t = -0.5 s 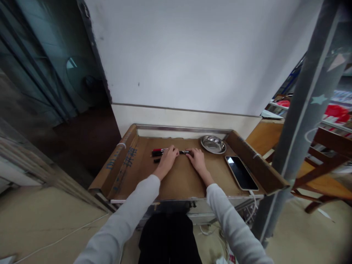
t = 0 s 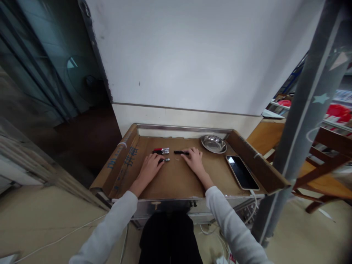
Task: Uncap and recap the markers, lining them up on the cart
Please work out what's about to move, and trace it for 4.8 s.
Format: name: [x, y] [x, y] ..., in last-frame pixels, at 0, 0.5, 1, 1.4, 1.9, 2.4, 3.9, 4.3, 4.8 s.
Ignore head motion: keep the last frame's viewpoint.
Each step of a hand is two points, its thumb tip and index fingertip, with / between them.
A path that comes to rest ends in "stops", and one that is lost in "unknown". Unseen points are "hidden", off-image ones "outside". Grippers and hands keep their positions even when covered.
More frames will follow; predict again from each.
black marker: [162, 160] [166, 163] [182, 155] [171, 155] [180, 156] [178, 156] [183, 154] stops
black marker: [162, 153] [162, 153] [162, 153] [162, 153] [162, 153] [162, 153] [162, 154] [173, 162] [181, 159]
left hand: [163, 162]/[164, 160] [169, 165]/[171, 163] [183, 154]/[182, 146] [166, 149]/[165, 147] [177, 160]/[177, 158] [175, 158]/[177, 155] [158, 156]/[158, 154] [172, 164]/[173, 159] [176, 152]/[175, 148]
right hand: [183, 155]/[183, 152] [183, 151]/[181, 150] [183, 154]/[181, 153] [188, 157]/[186, 153] [188, 159]/[188, 156] [184, 163]/[179, 161] [190, 161]/[186, 159] [180, 154]/[176, 154] [181, 158]/[179, 158]

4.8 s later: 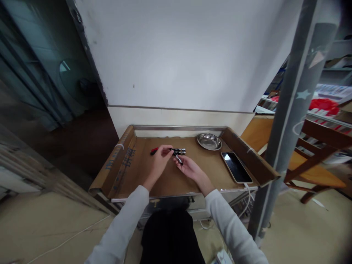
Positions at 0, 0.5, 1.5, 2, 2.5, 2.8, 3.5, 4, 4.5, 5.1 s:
black marker: [155, 153] [155, 153] [160, 151] [157, 154] [161, 158] [177, 157] [173, 163] [176, 159] stops
red marker: [156, 149] [156, 149] [156, 149] [156, 154] [159, 156] stops
left hand: [172, 151]/[171, 147] [174, 161]/[175, 159] [165, 154]/[167, 151] [155, 157]/[155, 155] [159, 163]/[158, 161] [179, 160]/[181, 154] [169, 161]/[169, 157] [172, 163]/[178, 160] [179, 162]/[180, 161] [161, 160]/[159, 157]
right hand: [178, 157]/[176, 157] [184, 157]/[181, 155] [186, 160]/[182, 160] [187, 161]/[182, 160] [180, 159]/[177, 156] [180, 156]/[178, 156] [191, 160]/[189, 158] [181, 167]/[176, 165] [186, 162]/[183, 162] [192, 163]/[187, 161]

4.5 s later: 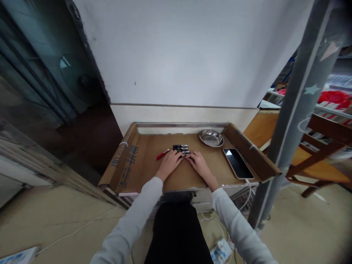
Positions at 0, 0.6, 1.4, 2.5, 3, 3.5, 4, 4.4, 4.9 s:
red marker: [163, 154] [163, 153] [184, 155] [184, 159] stops
left hand: [182, 158]/[182, 157] [164, 156]/[162, 154] [184, 155]/[183, 149] [180, 165]/[183, 163] [180, 163]/[180, 163] [171, 157]/[168, 153] [166, 160]/[162, 153] [169, 160]/[170, 157] [180, 163]/[178, 163]

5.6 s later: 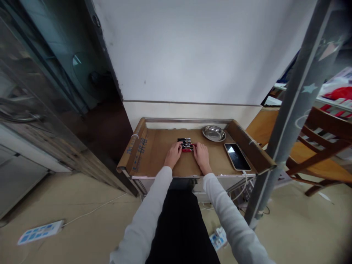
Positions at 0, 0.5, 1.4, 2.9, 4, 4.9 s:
red marker: [187, 150] [187, 149] [186, 151] [183, 146] [164, 142] [166, 142]
left hand: [181, 148]/[183, 145] [182, 149]/[186, 148] [188, 155]/[189, 151] [181, 147]/[183, 145] [175, 146]/[177, 141] [184, 150]/[185, 149]

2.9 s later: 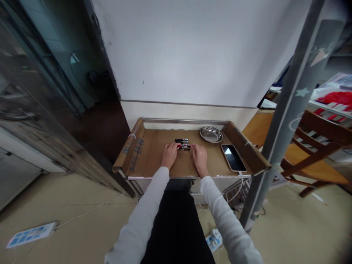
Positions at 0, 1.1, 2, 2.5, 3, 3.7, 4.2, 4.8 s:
black marker: [184, 149] [184, 149] [184, 148] [185, 148] [185, 148] [185, 148] [165, 146] [164, 144]
red marker: [180, 147] [162, 143] stops
left hand: [179, 148]/[181, 146] [173, 146]/[175, 142] [182, 151]/[183, 150] [183, 149]/[185, 149] [182, 149]/[184, 147] [183, 149]/[185, 148] [168, 147]/[169, 145] [179, 149]/[180, 147]

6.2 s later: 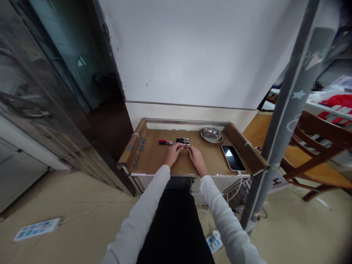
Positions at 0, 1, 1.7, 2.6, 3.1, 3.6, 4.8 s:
black marker: [184, 146] [184, 146] [184, 146] [168, 145] stops
left hand: [183, 148]/[185, 146] [184, 150]/[184, 147] [182, 148]/[184, 146] [167, 146]/[169, 142] [182, 145]/[182, 144] [184, 146]/[184, 146] [185, 146]/[185, 145]
right hand: [188, 150]/[185, 148] [197, 149]/[194, 149] [195, 148]/[194, 148] [191, 147]/[189, 143] [190, 147]/[190, 145] [189, 146]/[188, 146] [192, 146]/[192, 146]

